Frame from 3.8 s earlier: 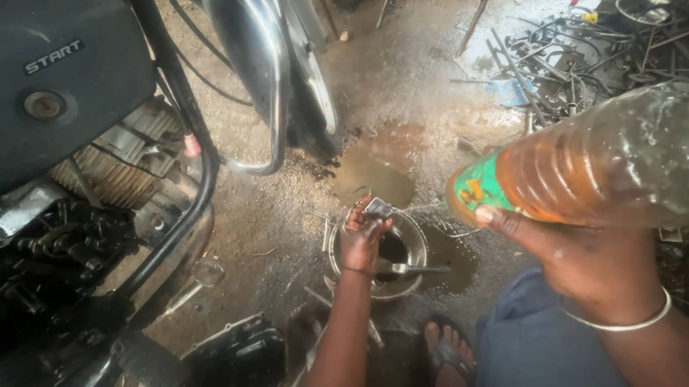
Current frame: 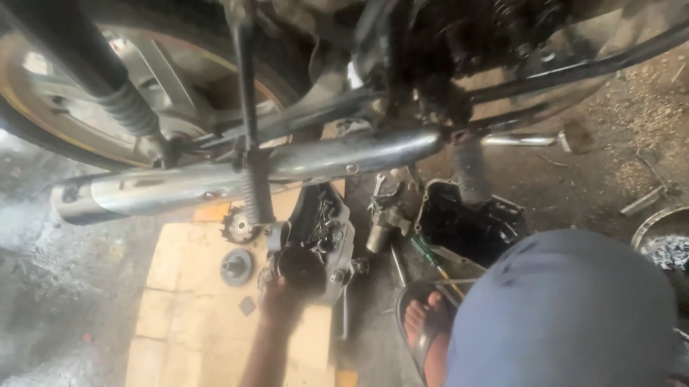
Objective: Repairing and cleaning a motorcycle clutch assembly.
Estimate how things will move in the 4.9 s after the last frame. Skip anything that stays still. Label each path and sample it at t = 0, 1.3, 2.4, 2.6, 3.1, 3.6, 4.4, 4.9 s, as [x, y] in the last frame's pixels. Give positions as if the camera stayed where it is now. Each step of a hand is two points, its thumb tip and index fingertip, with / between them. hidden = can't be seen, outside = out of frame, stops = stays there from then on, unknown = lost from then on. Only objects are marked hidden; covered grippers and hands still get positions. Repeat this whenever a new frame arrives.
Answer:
splined clutch hub: [301, 271] hidden outside outside outside outside outside outside
round clutch pressure plate: [301, 271] hidden outside outside outside outside outside outside
right hand: outside/[560, 375] outside outside outside outside outside [684, 332]/outside outside

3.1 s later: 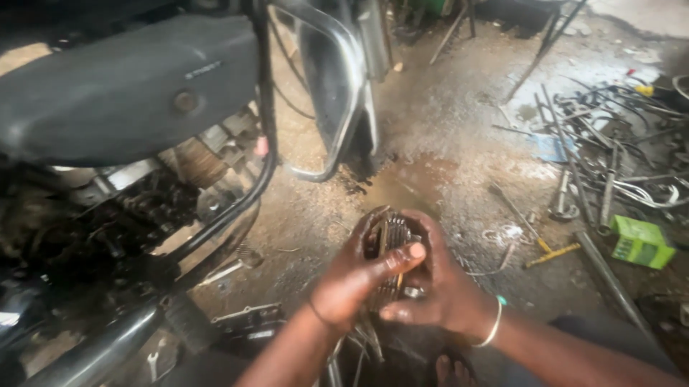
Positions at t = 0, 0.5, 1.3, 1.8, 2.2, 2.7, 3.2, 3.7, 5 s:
splined clutch hub: [388, 253] [399, 272] [315, 272] [325, 301] [345, 294] [338, 299] [323, 308] [294, 297] [284, 324]
round clutch pressure plate: [411, 256] [424, 276] [392, 278] [371, 265] stops
dark clutch friction ring: [403, 253] [413, 276] [320, 272] [322, 298] [341, 299] [324, 306] [301, 313] [287, 312] [348, 271]
stack of clutch friction rings: [395, 253] [403, 276] [303, 273] [317, 301] [335, 295] [326, 301] [312, 311] [284, 304] [273, 326]
left hand: [417, 252]/[402, 215] [424, 264]/[416, 234] [277, 259]/[305, 244] [276, 297]/[313, 270] [292, 252]/[358, 246] [301, 255]/[350, 256] [291, 259]/[339, 266] [246, 271]/[313, 266] [244, 301]/[298, 271]
right hand: [391, 313]/[401, 213] [409, 327]/[404, 226] [389, 303]/[391, 251] [363, 247]/[366, 224] [386, 337]/[341, 234] [345, 372]/[323, 238] [340, 361]/[304, 244] [333, 362]/[293, 282] [375, 222]/[371, 225]

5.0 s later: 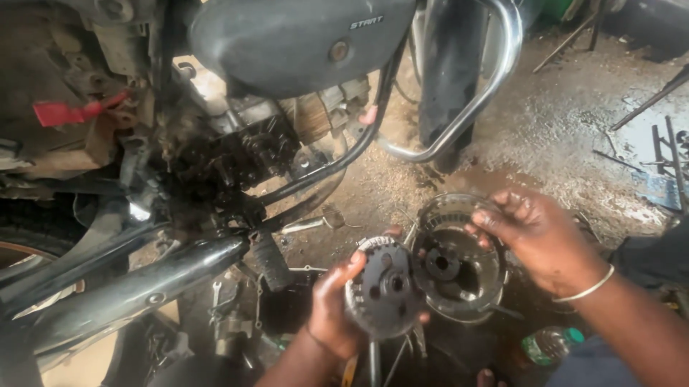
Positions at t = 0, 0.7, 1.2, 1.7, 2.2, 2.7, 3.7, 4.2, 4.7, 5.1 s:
splined clutch hub: [383, 288] [405, 323] [402, 324] [395, 316] [363, 292] [376, 287] [390, 289] [402, 285] [404, 283] [404, 276]
dark clutch friction ring: [458, 256] [496, 280] [486, 225] [411, 207] [344, 190] stops
stack of clutch friction rings: [372, 286] [401, 315] [402, 317] [392, 312] [359, 288] [369, 286] [395, 289] [408, 285] [410, 283] [409, 277]
left hand: [356, 254]/[400, 242] [380, 287]/[434, 269] [389, 291]/[422, 278] [390, 281]/[421, 283] [338, 238]/[380, 255] [344, 242]/[388, 252] [384, 269]/[394, 252] [394, 325]/[403, 251] [400, 326]/[388, 246] [396, 315]/[387, 247]
right hand: [481, 216]/[476, 219] [486, 247]/[481, 253] [502, 223]/[508, 221] [429, 298]/[422, 283] [458, 232]/[461, 227] [399, 309]/[399, 248] [385, 352]/[376, 239] [401, 355]/[384, 240] [406, 354]/[388, 241] [410, 349]/[386, 235]

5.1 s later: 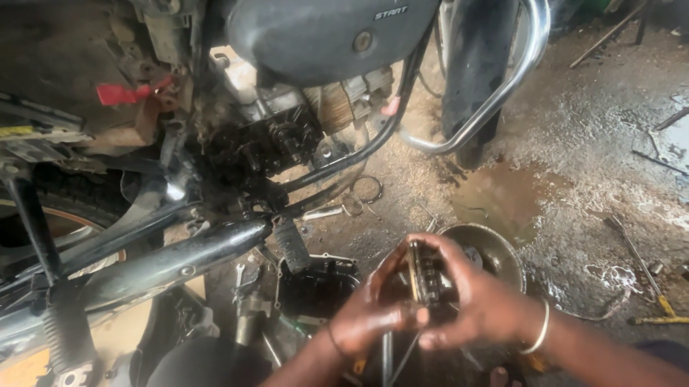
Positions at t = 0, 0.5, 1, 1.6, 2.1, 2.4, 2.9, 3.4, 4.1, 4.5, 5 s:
splined clutch hub: [424, 279] [430, 283] [431, 286] [425, 291] [460, 280] [471, 273] [467, 268] [462, 263] stops
stack of clutch friction rings: [430, 279] [437, 282] [443, 284] [448, 291] [563, 218] [624, 269] [550, 268] [435, 270] [405, 261] [421, 281] [418, 285]
thin steel clutch ring: hidden hidden hidden hidden [597, 214] [675, 257] [586, 266] [454, 277] [490, 239] hidden hidden
thin steel clutch ring: hidden hidden hidden hidden hidden hidden hidden hidden hidden [419, 266] [424, 280]
left hand: [414, 315]/[408, 248] [411, 311]/[409, 248] [416, 316]/[416, 251] [426, 300]/[415, 244] [477, 305]/[449, 250] [474, 302]/[480, 260] [526, 235]/[544, 248] [420, 268]/[414, 268] [385, 255]/[383, 249] [391, 267]/[392, 253] [418, 277]/[411, 260]
right hand: [427, 351]/[408, 236] [425, 347]/[414, 246] [433, 345]/[414, 246] [452, 344]/[425, 240] [586, 262]/[580, 167] [654, 302]/[671, 197] [555, 303]/[583, 210] [463, 258]/[459, 236] [518, 223]/[515, 217] [440, 261]/[444, 248] [443, 261]/[437, 245]

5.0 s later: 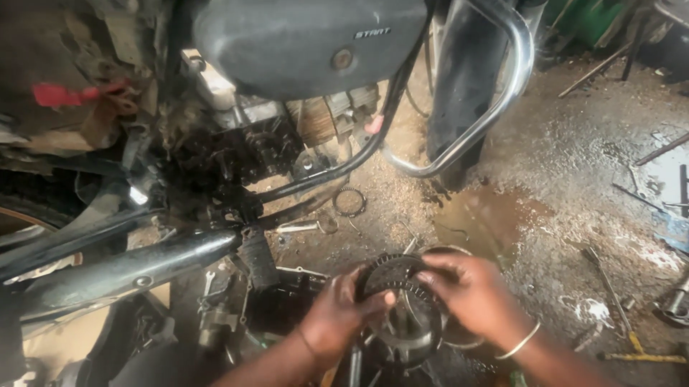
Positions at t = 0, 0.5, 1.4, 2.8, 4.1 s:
splined clutch hub: [446, 278] [446, 278] [446, 278] [446, 278] [425, 266]
stack of clutch friction rings: [398, 301] [387, 278] [364, 201] stops
thin steel clutch ring: [403, 299] [461, 272] [514, 300] hidden hidden
left hand: [395, 297]/[390, 277] [379, 278]/[386, 287] [394, 307]/[390, 292] [429, 320]/[427, 307] [401, 251]/[434, 256]
right hand: [423, 280]/[419, 261] [476, 260]/[483, 261] [531, 303]/[522, 286] [460, 308]/[448, 304] [490, 340]/[485, 328]

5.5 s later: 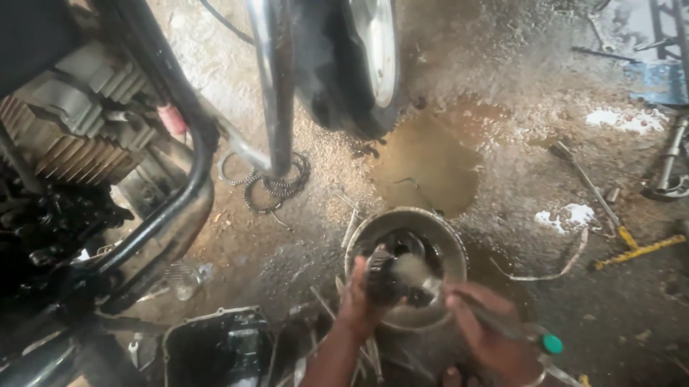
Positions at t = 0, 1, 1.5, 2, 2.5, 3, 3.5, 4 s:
splined clutch hub: [385, 278] [397, 255] [391, 250] [378, 246] [375, 256] [379, 259] [371, 263] [367, 253]
cleaning brush: [439, 288] [440, 272] [406, 286] [395, 268] [387, 276] [398, 271] [388, 280] [390, 271]
left hand: [394, 278]/[394, 257] [362, 235]/[389, 233] [368, 248]/[373, 232] [387, 266]/[378, 237] [383, 271]/[367, 246] [366, 249]/[382, 250] [371, 276]/[354, 245] [379, 265]/[377, 249]
right hand: [448, 298]/[442, 285] [438, 276]/[442, 255] [418, 288]/[415, 276] [401, 282]/[400, 271] [402, 286]/[396, 273] [405, 280]/[398, 265] [396, 289]/[397, 273] [408, 282]/[406, 267]

